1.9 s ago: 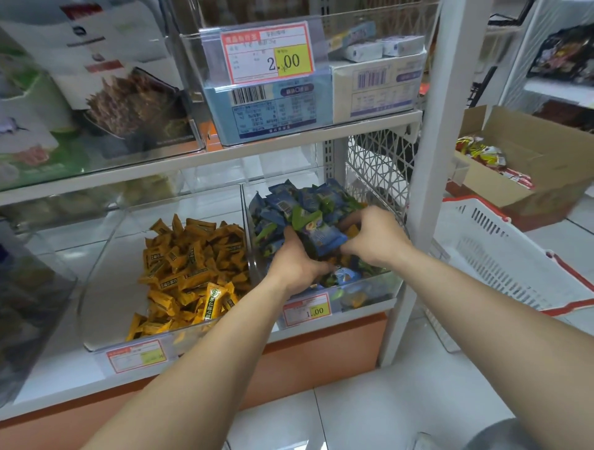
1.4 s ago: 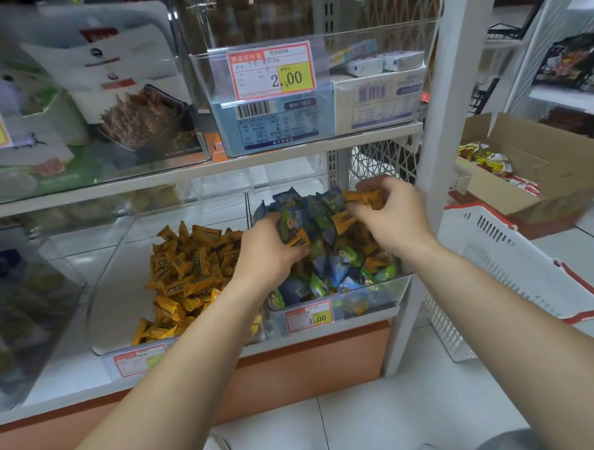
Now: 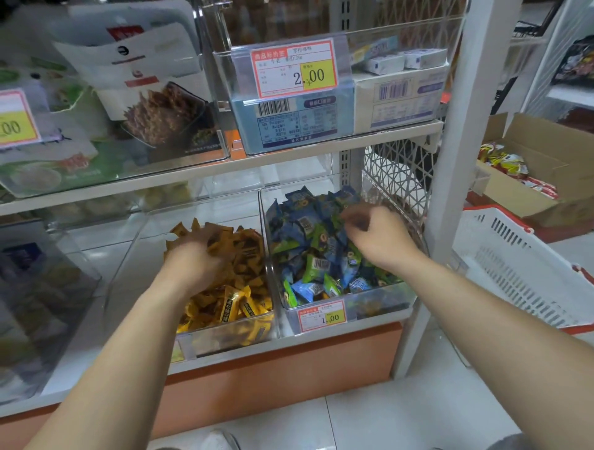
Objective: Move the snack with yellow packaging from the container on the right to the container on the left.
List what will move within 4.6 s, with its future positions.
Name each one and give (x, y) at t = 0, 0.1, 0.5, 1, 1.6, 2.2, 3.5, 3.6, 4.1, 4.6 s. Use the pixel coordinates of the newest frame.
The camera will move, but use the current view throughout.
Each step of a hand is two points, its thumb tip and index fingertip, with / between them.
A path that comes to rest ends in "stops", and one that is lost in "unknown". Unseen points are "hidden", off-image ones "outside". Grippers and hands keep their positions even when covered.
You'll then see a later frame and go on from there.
handful of yellow snack packets: (221, 247) (224, 260) hidden hidden hidden hidden hidden hidden hidden hidden
handful of yellow snack packets: hidden hidden hidden (333, 261) (342, 256) (345, 250) (349, 247) (355, 249) (344, 242) (270, 222)
left hand: (234, 253)/(223, 229) (235, 264)/(224, 243) (328, 239)/(327, 219) (323, 262)/(320, 264) (345, 266)/(327, 257) (354, 266)/(337, 258) (348, 253)/(341, 242) (353, 261)/(342, 246) (343, 259)/(336, 246) (263, 208)/(256, 191)
right hand: (348, 226)/(338, 216) (359, 230)/(351, 221) (367, 259)/(360, 244) (362, 259)/(370, 243) (347, 261)/(333, 250) (353, 256)/(342, 252) (361, 243)/(359, 233) (356, 252)/(356, 240) (354, 224)/(354, 222) (266, 197)/(272, 198)

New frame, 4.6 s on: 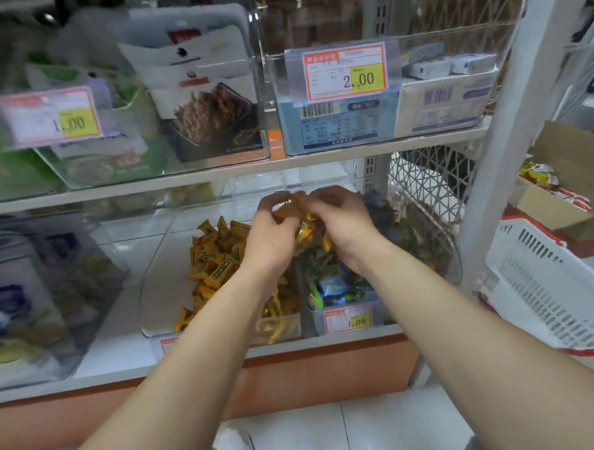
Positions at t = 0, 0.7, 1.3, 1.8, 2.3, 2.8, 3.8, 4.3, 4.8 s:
handful of yellow snack packets: (301, 223) (241, 240) hidden hidden hidden hidden hidden hidden hidden
handful of yellow snack packets: hidden hidden hidden (363, 255) (361, 257) (364, 260) (364, 261) (364, 232) (350, 219)
left hand: (295, 208)/(288, 192) (232, 241)/(232, 226) (362, 269)/(357, 261) (367, 267)/(361, 252) (371, 275)/(362, 251) (373, 278)/(366, 240) (371, 273)/(368, 262) (357, 236)/(359, 223) (336, 203)/(339, 198)
right hand: (298, 198)/(304, 199) (260, 224)/(257, 215) (377, 268)/(373, 265) (365, 261)/(361, 240) (372, 265)/(372, 266) (378, 265)/(361, 252) (369, 275)/(362, 250) (371, 235)/(369, 214) (356, 220)/(353, 208)

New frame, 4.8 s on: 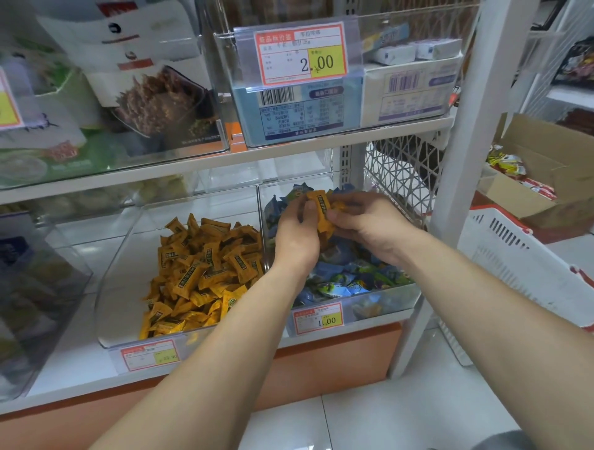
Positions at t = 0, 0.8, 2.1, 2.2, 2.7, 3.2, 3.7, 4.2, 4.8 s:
handful of yellow snack packets: (322, 213) (215, 238) hidden hidden hidden hidden hidden hidden hidden
yellow snack packet: hidden hidden hidden hidden (328, 241) (317, 253) stops
left hand: (307, 198)/(311, 192) (236, 250)/(221, 218) (337, 281)/(335, 280) (337, 279)/(333, 279) (339, 245)/(332, 232) (329, 258)/(322, 242) stops
right hand: (328, 215)/(325, 202) (324, 232)/(326, 213) (361, 284)/(346, 273) (359, 285)/(346, 274) (345, 229)/(347, 231) (334, 316)/(350, 285) (334, 328)/(341, 288) (330, 320)/(340, 282) (330, 319)/(334, 281)

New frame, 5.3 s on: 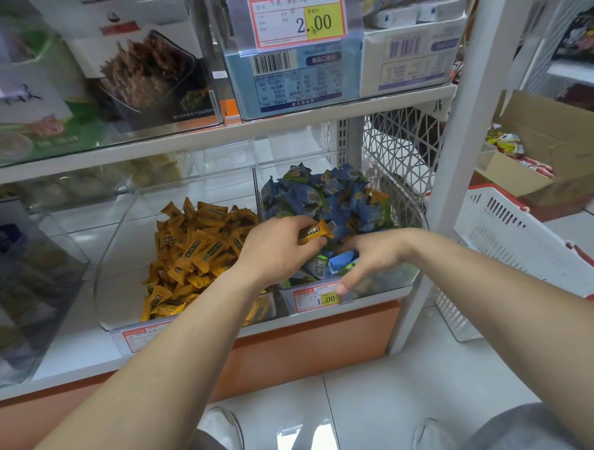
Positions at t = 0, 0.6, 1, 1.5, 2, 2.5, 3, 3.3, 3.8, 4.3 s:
yellow snack packet: (315, 231) (314, 207) (311, 205) (310, 209) (268, 197) hidden hidden hidden hidden hidden
yellow snack packet: hidden (355, 248) (340, 211) (326, 205) (287, 185) hidden hidden hidden hidden hidden
left hand: (325, 234)/(319, 228) (320, 208)/(311, 194) (327, 201)/(314, 196) (330, 210)/(317, 203) (285, 200)/(272, 185) (260, 212)/(258, 194) (331, 241)/(326, 226) (334, 243)/(322, 239) (339, 246)/(324, 252) (300, 216)/(312, 209)
right hand: (333, 290)/(329, 270) (335, 232)/(339, 226) (336, 187)/(338, 192) (328, 198)/(333, 194) (297, 180)/(291, 185) (337, 197)/(334, 194) (344, 248)/(361, 246) (336, 244)/(335, 243) (344, 243)/(359, 249) (333, 226)/(320, 210)

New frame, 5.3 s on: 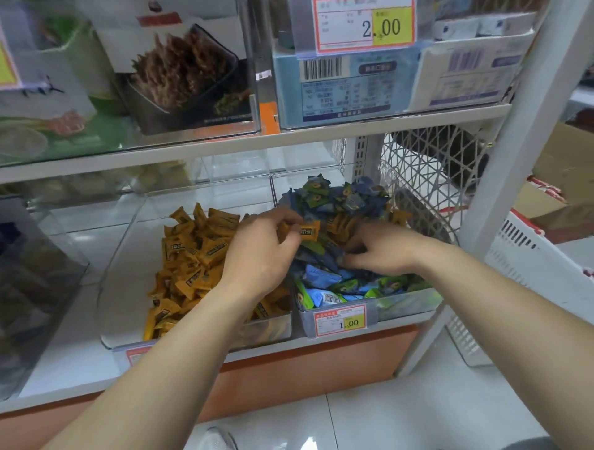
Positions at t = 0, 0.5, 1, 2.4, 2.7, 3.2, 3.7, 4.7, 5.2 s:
yellow snack packet: (305, 231) (299, 230) (301, 230) (312, 195) (253, 184) hidden hidden hidden hidden
handful of yellow snack packets: (342, 227) (342, 222) (334, 224) (323, 190) (269, 191) hidden hidden hidden hidden
left hand: (297, 224)/(302, 220) (289, 223)/(296, 219) (289, 222)/(295, 218) (325, 192)/(321, 196) (271, 183)/(254, 175) (267, 210)/(247, 185) (338, 256)/(336, 248) (342, 257)/(337, 256) (342, 256)/(335, 253)
right hand: (336, 257)/(367, 266) (335, 240)/(328, 208) (328, 243)/(327, 227) (334, 196)/(337, 212) (361, 203)/(375, 207) (336, 232)/(333, 221) (324, 229)/(323, 222) (313, 238)/(313, 236) (334, 206)/(337, 209)

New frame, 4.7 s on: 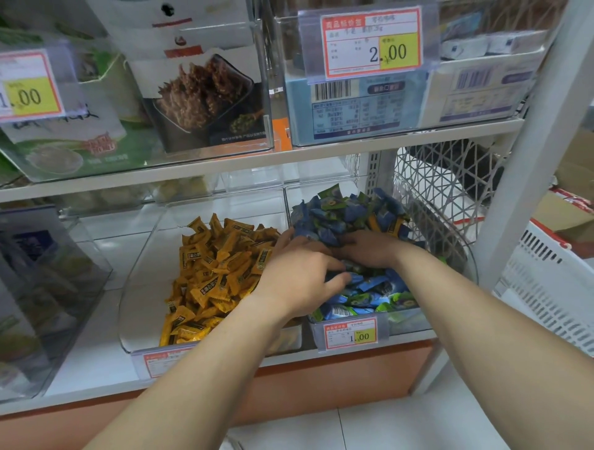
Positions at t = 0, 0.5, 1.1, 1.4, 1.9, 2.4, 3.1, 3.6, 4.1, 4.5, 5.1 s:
handful of yellow snack packets: hidden (365, 224) (349, 213) (335, 208) (327, 214) (241, 235) hidden hidden hidden hidden hidden
left hand: (353, 269)/(349, 268) (353, 268)/(347, 265) (373, 235)/(327, 183) (339, 218)/(325, 192) (337, 230)/(321, 196) (241, 244)/(232, 228) (360, 264)/(355, 234) (364, 278)/(342, 277) (368, 288)/(341, 291) (367, 288)/(351, 290) (364, 290)/(356, 291)
right hand: (325, 249)/(325, 247) (346, 218)/(349, 221) (337, 185)/(328, 194) (334, 185)/(320, 196) (336, 190)/(324, 207) (249, 219)/(239, 209) (354, 265)/(343, 253) (375, 286)/(386, 271) (327, 254)/(333, 256) (308, 246)/(325, 251) (311, 250)/(326, 258)

